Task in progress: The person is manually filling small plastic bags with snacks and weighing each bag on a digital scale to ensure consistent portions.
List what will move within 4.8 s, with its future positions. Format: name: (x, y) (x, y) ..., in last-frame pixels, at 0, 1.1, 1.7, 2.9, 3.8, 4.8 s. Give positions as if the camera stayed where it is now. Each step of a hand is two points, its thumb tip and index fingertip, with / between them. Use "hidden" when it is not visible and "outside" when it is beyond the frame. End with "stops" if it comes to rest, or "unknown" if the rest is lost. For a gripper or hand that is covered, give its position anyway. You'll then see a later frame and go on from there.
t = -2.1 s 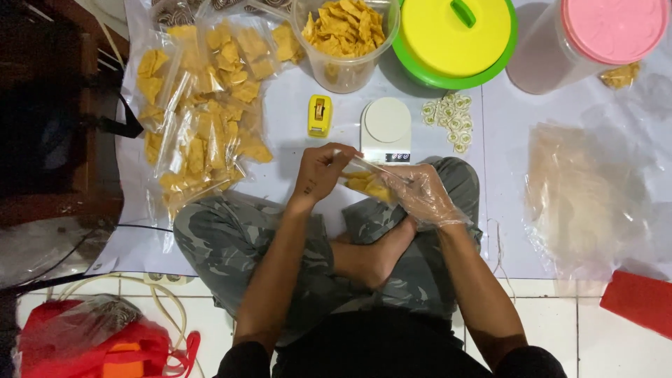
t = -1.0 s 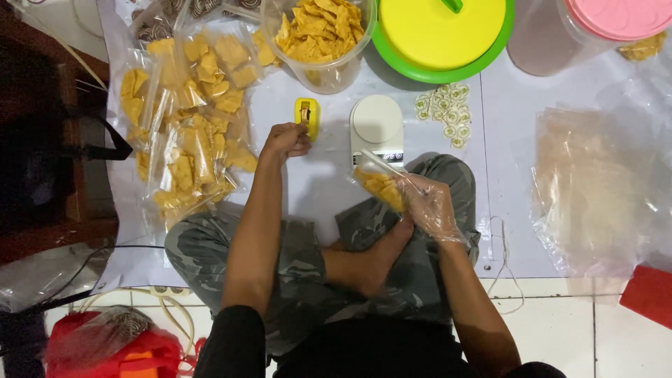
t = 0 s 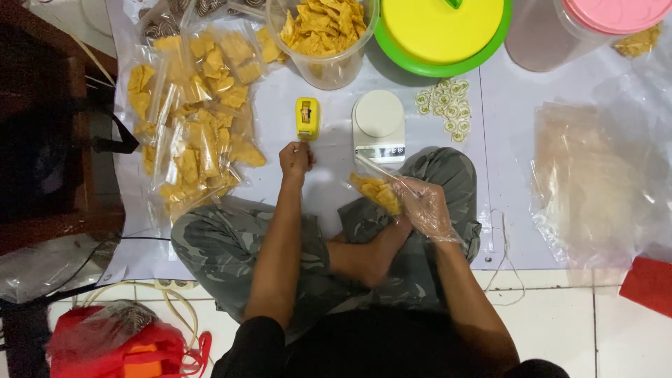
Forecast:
clear plastic bag of yellow chips: (376, 189) (353, 195) (333, 222) (150, 74) hidden hidden
left hand: (304, 145)/(307, 150) (348, 167)/(346, 146) (342, 189)/(345, 187) (159, 103)/(145, 107) (310, 172)/(300, 149) (256, 140)/(255, 132)
right hand: (394, 187)/(391, 180) (380, 181)/(369, 164) (360, 206)/(357, 196) (565, 208)/(603, 199) (625, 180)/(622, 187) (565, 175)/(580, 172)

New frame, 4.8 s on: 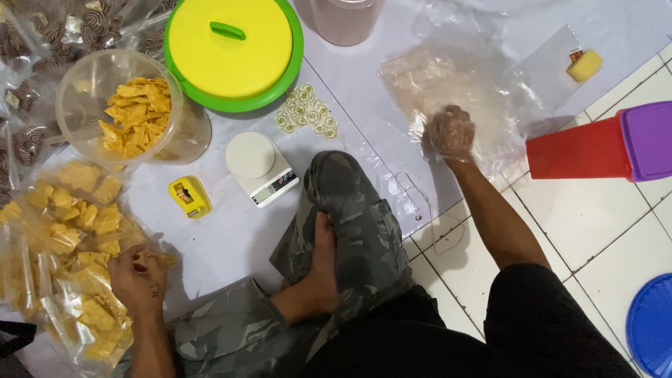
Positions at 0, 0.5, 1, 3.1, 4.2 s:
clear plastic snack bag: hidden (451, 115) (348, 154) (347, 232) (283, 168)
left hand: (147, 255)/(142, 248) (155, 243)/(148, 237) (328, 160)/(330, 161) (339, 200)/(341, 202) (221, 178)/(221, 173)
right hand: (435, 120)/(444, 111) (452, 92)/(442, 109) (359, 125)/(363, 139) (450, 31)/(447, 26) (339, 165)/(318, 149)

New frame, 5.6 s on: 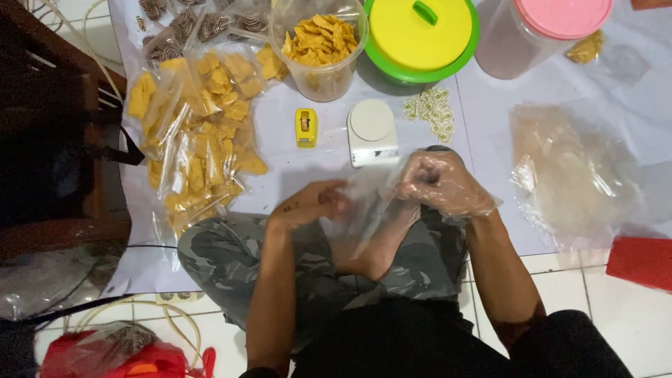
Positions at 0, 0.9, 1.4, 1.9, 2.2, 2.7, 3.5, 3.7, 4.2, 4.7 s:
clear plastic snack bag: (373, 205) (421, 200) (421, 209) (395, 177) (378, 153) (283, 95) (318, 105) (318, 102) (315, 100) (324, 107)
left hand: (346, 199)/(352, 180) (379, 196)/(379, 204) (386, 196)/(372, 197) (394, 176)/(384, 175) (364, 156)/(368, 155) (245, 101)/(238, 83) (325, 90)/(303, 61) (324, 96)/(305, 62) (319, 111)/(307, 72) (322, 113)/(298, 72)
right hand: (396, 190)/(401, 189) (465, 183)/(464, 174) (457, 183)/(491, 155) (395, 157)/(387, 148) (384, 119)/(373, 110) (360, 53)/(367, 43) (364, 32)/(353, 24) (360, 56)/(356, 36) (362, 34)/(351, 33) (335, 74)/(329, 61)

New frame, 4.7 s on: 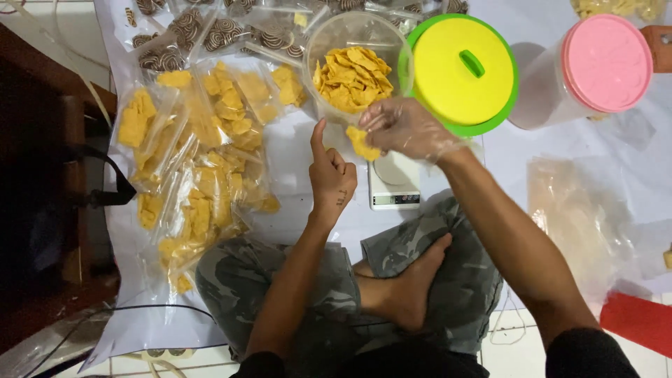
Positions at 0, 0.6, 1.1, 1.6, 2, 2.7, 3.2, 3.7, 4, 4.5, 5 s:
clear plastic snack bag: (346, 163) (350, 172) (340, 162) (332, 156) (325, 154) (329, 156) (341, 151) (349, 153) (341, 128) (251, 114) (257, 122)
yellow chip: (363, 143) (364, 176) hidden hidden hidden hidden hidden hidden hidden hidden hidden
yellow chip: hidden hidden hidden hidden hidden (354, 139) (348, 103) hidden hidden hidden hidden
left hand: (343, 168)/(320, 120) (351, 177)/(329, 127) (340, 173)/(317, 122) (329, 170)/(305, 124) (307, 159)/(279, 126) (315, 155)/(296, 122) (334, 173)/(321, 137) (293, 141)/(278, 115) (305, 147)/(319, 122) (225, 128)/(235, 109) (237, 128)/(250, 110)
right hand: (373, 139)/(364, 121) (366, 174)/(368, 167) (351, 162)/(352, 148) (378, 112)/(370, 102) (389, 79)/(392, 73) (364, 125)/(363, 113) (343, 124)/(343, 101) (360, 133)/(357, 127) (378, 76)/(376, 66) (389, 61)/(382, 54) (370, 55)/(374, 57)

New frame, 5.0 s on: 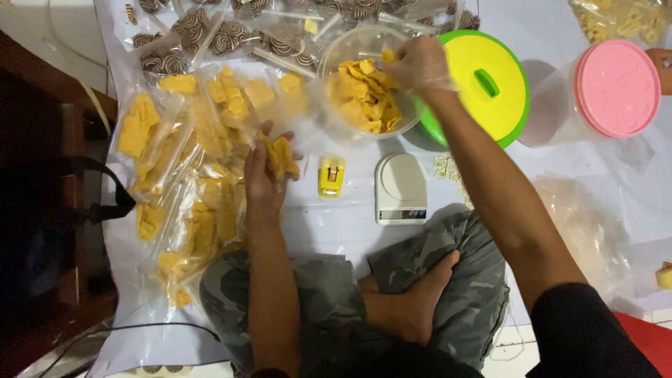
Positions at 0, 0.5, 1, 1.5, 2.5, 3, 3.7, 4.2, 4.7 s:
clear plastic snack bag: (278, 136) (326, 158) (412, 201) (410, 170) (402, 166) (495, 238) (451, 247) (502, 304) (487, 298)
yellow chip: (388, 58) (394, 148) hidden hidden hidden hidden hidden hidden hidden
left hand: (258, 144)/(270, 124) (292, 157)/(303, 133) (392, 217)/(402, 198) (400, 174)/(383, 157) (353, 204)/(351, 202) (386, 210)/(366, 181) (417, 245)/(417, 224) (439, 328)/(414, 233) (465, 302)/(458, 267)
right hand: (394, 67)/(399, 69) (410, 146)/(407, 125) (496, 202)/(509, 149) (460, 164)/(454, 154) (457, 174)/(453, 161) (504, 230)/(492, 231) (556, 315)/(515, 236) (544, 301)/(515, 281) (549, 285)/(517, 267)

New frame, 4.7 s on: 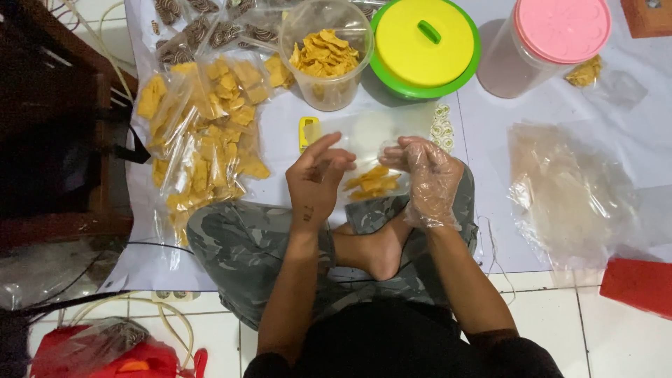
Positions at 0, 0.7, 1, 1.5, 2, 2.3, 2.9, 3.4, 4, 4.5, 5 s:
clear plastic snack bag: (370, 163) (359, 180) (356, 176) (362, 176) (363, 183) (361, 183) (363, 180) (363, 171) (364, 176) (363, 182) (360, 194)
left hand: (339, 155)/(342, 140) (305, 153)/(325, 159) (307, 159)/(319, 163) (318, 153)/(333, 160) (337, 162)/(344, 156) (329, 163)/(346, 166) (327, 155)/(340, 149) (332, 154)/(336, 139) (332, 162)/(343, 155) (348, 169)/(352, 170) (354, 182)/(350, 168)
right hand: (413, 144)/(398, 143) (413, 146)/(400, 144) (415, 159)/(396, 161) (399, 152)/(393, 145) (400, 162)/(395, 154) (409, 160)/(398, 158) (399, 154)/(392, 150) (391, 154)/(395, 135) (399, 160)/(394, 157) (377, 177)/(368, 162) (363, 182)/(359, 176)

